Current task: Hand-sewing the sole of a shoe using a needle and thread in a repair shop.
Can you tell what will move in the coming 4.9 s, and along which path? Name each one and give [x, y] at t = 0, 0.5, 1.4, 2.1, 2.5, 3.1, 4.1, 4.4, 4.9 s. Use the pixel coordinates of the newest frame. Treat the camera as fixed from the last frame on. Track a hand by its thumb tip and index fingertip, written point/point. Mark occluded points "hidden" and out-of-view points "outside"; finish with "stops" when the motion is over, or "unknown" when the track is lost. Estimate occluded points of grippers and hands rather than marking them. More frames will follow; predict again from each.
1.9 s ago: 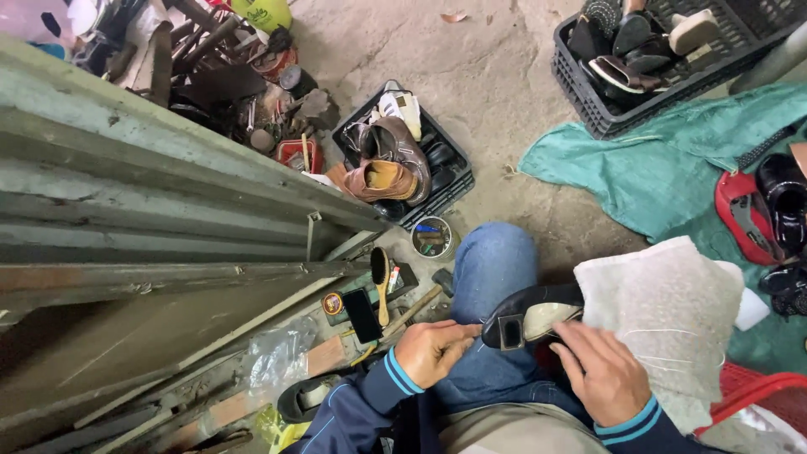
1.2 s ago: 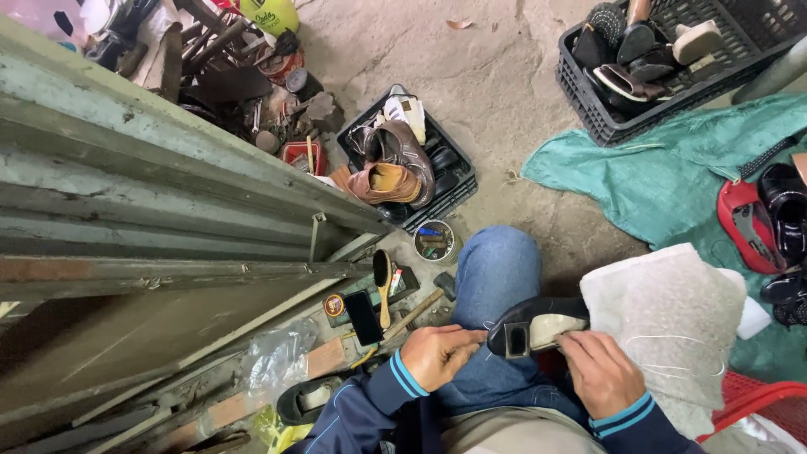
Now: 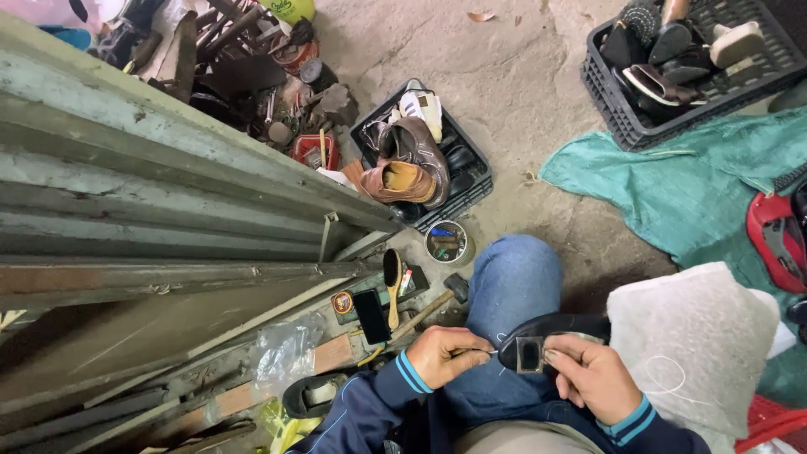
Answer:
black shoe with square buckle: [552, 340] [550, 353] [551, 354] [543, 351] [552, 348] [554, 343] [561, 346] [559, 339] [575, 335]
sewing awl: [474, 351] [466, 348] [469, 349] [481, 347] [489, 351] [480, 347] [477, 343] [458, 345] [452, 357]
white sewing thread: [658, 371] [566, 394] [556, 396] [622, 386] [670, 379] [672, 371] [497, 341] [492, 336] [484, 350]
left hand: [481, 360]/[488, 351] [471, 354]/[483, 354] [480, 358]/[492, 359] [486, 357]/[492, 348] [501, 351]/[501, 352] [499, 354]/[486, 352] [515, 367]/[485, 330] [493, 370]/[478, 323] [467, 362]/[468, 372]
right hand: [555, 358]/[542, 350] [549, 369]/[533, 361] [545, 372]/[520, 360] [545, 376]/[528, 364] [569, 360]/[562, 344] [565, 350]/[553, 338] [606, 353]/[599, 346] [558, 352]/[553, 350] [500, 353]/[492, 332]

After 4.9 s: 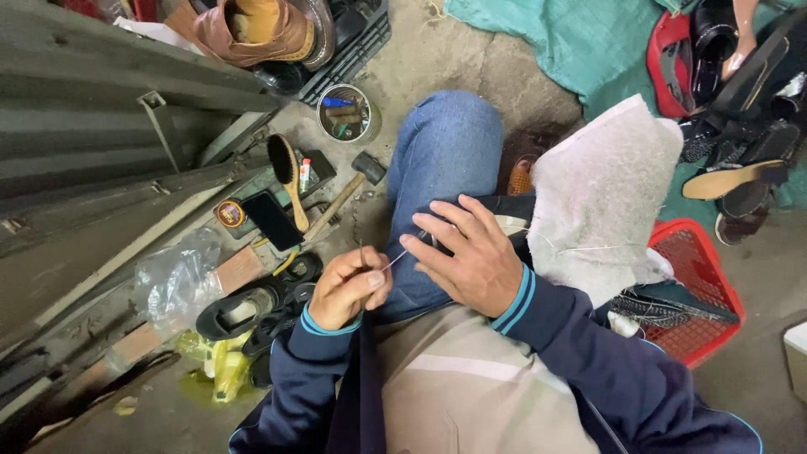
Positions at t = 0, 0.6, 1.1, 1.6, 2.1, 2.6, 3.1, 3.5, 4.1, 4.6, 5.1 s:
black shoe with square buckle: [497, 221] [533, 237] [494, 239] [496, 236] [492, 228] [481, 234] [601, 244] [595, 239] [589, 246] [578, 256] [516, 233]
sewing awl: [362, 271] [326, 241] [398, 245] [408, 238] [394, 236] [380, 238] [549, 234] [553, 236] [556, 255] [554, 250] [264, 268]
white sewing thread: [395, 260] [389, 241] [425, 236] [517, 275] [564, 234] [434, 226] [621, 233] [611, 234] [598, 240] [585, 249] [379, 238]
left hand: [381, 274]/[384, 283] [348, 235]/[345, 267] [435, 258]/[422, 221] [438, 240]/[439, 230] [403, 211]/[417, 213] [420, 232]/[420, 224] [592, 220]/[604, 211] [587, 224]/[598, 212] [585, 243]/[577, 243] [581, 243]/[577, 246] [238, 239]/[259, 271]
right hand: [415, 258]/[403, 236] [422, 257]/[421, 221] [563, 256]/[561, 242] [599, 287]/[585, 314] [649, 232]/[679, 207] [457, 243]/[463, 197] [577, 273]/[619, 216] [583, 270]/[622, 211] [571, 274]/[605, 215] [553, 277]/[578, 219] [468, 250]/[455, 204]

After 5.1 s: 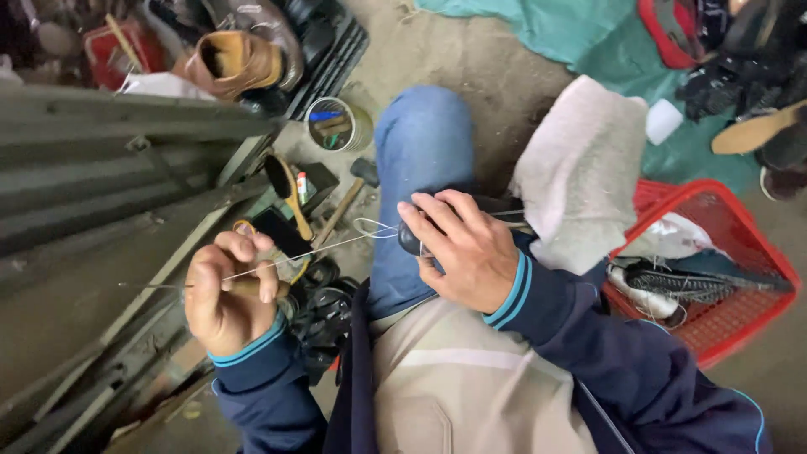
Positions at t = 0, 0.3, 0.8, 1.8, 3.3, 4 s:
black shoe with square buckle: [467, 224] [451, 227] [445, 227] [449, 228] [437, 230] [457, 232]
sewing awl: [227, 286] [267, 265] [361, 247] [369, 243] [373, 259] [378, 254]
white sewing thread: [338, 245] [349, 249] [381, 230] [498, 238] [563, 231] [451, 255]
left hand: [198, 262]/[223, 290] [303, 240]/[296, 245] [407, 250]/[376, 194] [421, 244]/[372, 183] [409, 253]/[395, 245] [427, 248]/[423, 227]
right hand: [425, 247]/[401, 204] [413, 254]/[398, 204] [479, 244]/[475, 222] [546, 240]/[564, 273] [467, 238]/[456, 235] [446, 256]/[459, 207]

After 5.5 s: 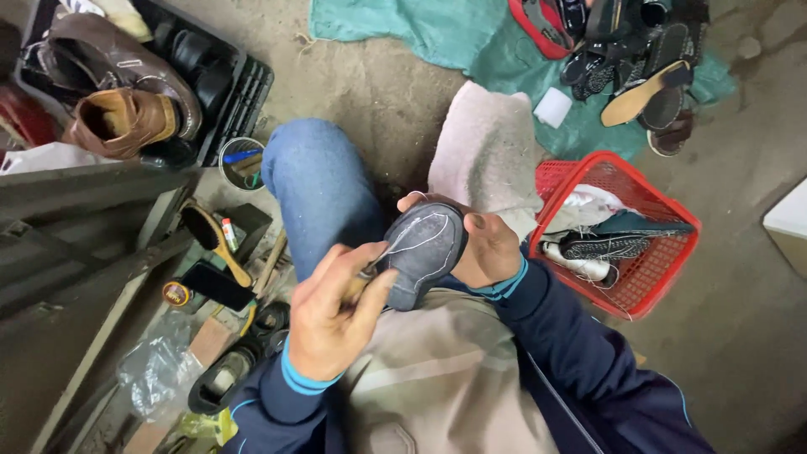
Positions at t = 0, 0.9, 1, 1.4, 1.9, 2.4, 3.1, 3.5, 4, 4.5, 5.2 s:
black shoe with square buckle: [421, 250] [401, 266] [400, 266] [399, 261] [395, 242] [390, 243] [385, 236] [368, 251] stops
sewing awl: [363, 276] [386, 242] [384, 244] [363, 221] [371, 241] [367, 241] [338, 272] [318, 284] [330, 281] [331, 283] [318, 294]
white sewing thread: [419, 232] [389, 233] [387, 233] [387, 227] [387, 220] [382, 220] [383, 211] [358, 245] [369, 247] [370, 242] [415, 222]
left hand: [392, 278]/[383, 248] [368, 230]/[387, 227] [366, 233]/[384, 231] [351, 224]/[364, 210] [359, 263]/[377, 239] [346, 265]/[372, 242] [306, 303]/[339, 273] [291, 308]/[317, 282] [311, 296]/[338, 270] [322, 292]/[339, 289] [306, 301]/[328, 283]
right hand: [469, 218]/[404, 203] [418, 238]/[367, 223] [414, 242]/[366, 227] [404, 212]/[380, 217] [411, 174]/[376, 190] [412, 186]/[366, 187] [384, 268]/[366, 206] [344, 285]/[333, 235] [358, 280]/[342, 233] [357, 280]/[343, 235] [335, 289]/[328, 242]

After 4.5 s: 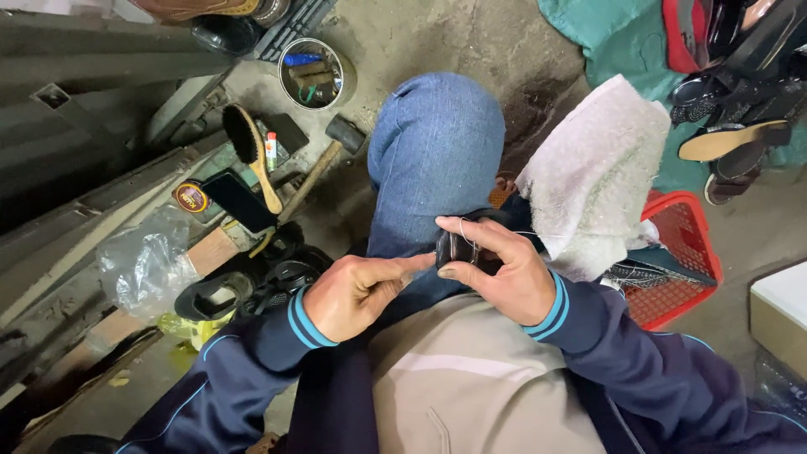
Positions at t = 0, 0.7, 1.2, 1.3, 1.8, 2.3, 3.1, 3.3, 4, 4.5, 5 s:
black shoe with square buckle: [472, 243] [477, 253] [478, 258] [478, 258] [480, 250] [482, 249] [476, 247] [475, 250] [471, 245] [475, 245] [478, 248]
sewing awl: [414, 269] [397, 278] [395, 276] [395, 277] [389, 269] [393, 267] [386, 267] [387, 270] [388, 275] [386, 272] [391, 276]
white sewing thread: [469, 237] [542, 237] [543, 248] [540, 248] [532, 235] [557, 263] [529, 318] [510, 290] [592, 255] stops
left hand: [402, 277]/[420, 278] [382, 282]/[410, 268] [388, 281]/[412, 269] [389, 281]/[414, 269] [378, 276]/[401, 262] [382, 278]/[405, 261] [380, 278]/[401, 263] [382, 278]/[401, 264] [382, 281]/[401, 272] [376, 277]/[399, 267] [385, 283]/[407, 273]
right hand: [440, 273]/[440, 219] [419, 279]/[431, 227] [427, 280]/[434, 234] [426, 281]/[433, 234] [562, 243]/[557, 221] [587, 268]/[575, 256] [580, 345]/[566, 352] [542, 285]/[535, 281] [457, 261]/[442, 254] [446, 272]/[436, 259] [444, 277]/[434, 260]

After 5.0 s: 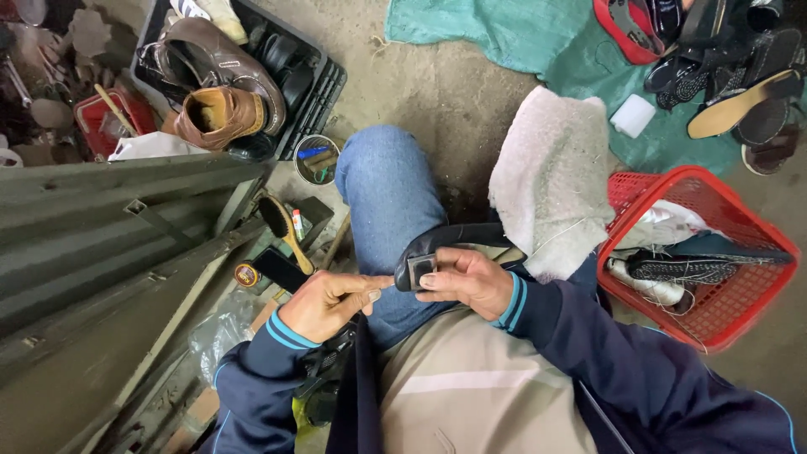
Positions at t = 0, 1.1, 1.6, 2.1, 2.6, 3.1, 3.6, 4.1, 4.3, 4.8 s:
black shoe with square buckle: [451, 252] [453, 258] [449, 251] [438, 260] [445, 244] [450, 257] [430, 238] [421, 233] [418, 234] [413, 230]
sewing awl: [378, 288] [380, 289] [383, 282] [375, 281] [361, 251] [315, 238] [342, 234] [337, 246] [343, 254] [325, 260]
white sewing thread: [555, 237] [549, 249] [552, 249] [483, 240] [410, 232] [333, 222] [356, 230] [359, 239] [359, 245] [343, 236]
left hand: [374, 294]/[392, 283] [373, 306]/[377, 310] [375, 302]/[384, 278] [376, 294]/[374, 282] [373, 256]/[343, 259] [350, 252]/[309, 239] [367, 238]/[361, 231] [360, 249]/[364, 234] [366, 255]/[369, 248] [343, 266]/[345, 266]
right hand: [426, 282]/[417, 270] [446, 278]/[424, 267] [447, 277]/[425, 267] [460, 270]/[448, 263] [458, 270]/[448, 263] [475, 258]/[460, 248] [463, 264]/[459, 245] [403, 275]/[385, 243] [401, 261]/[384, 234] [388, 256]/[373, 223]

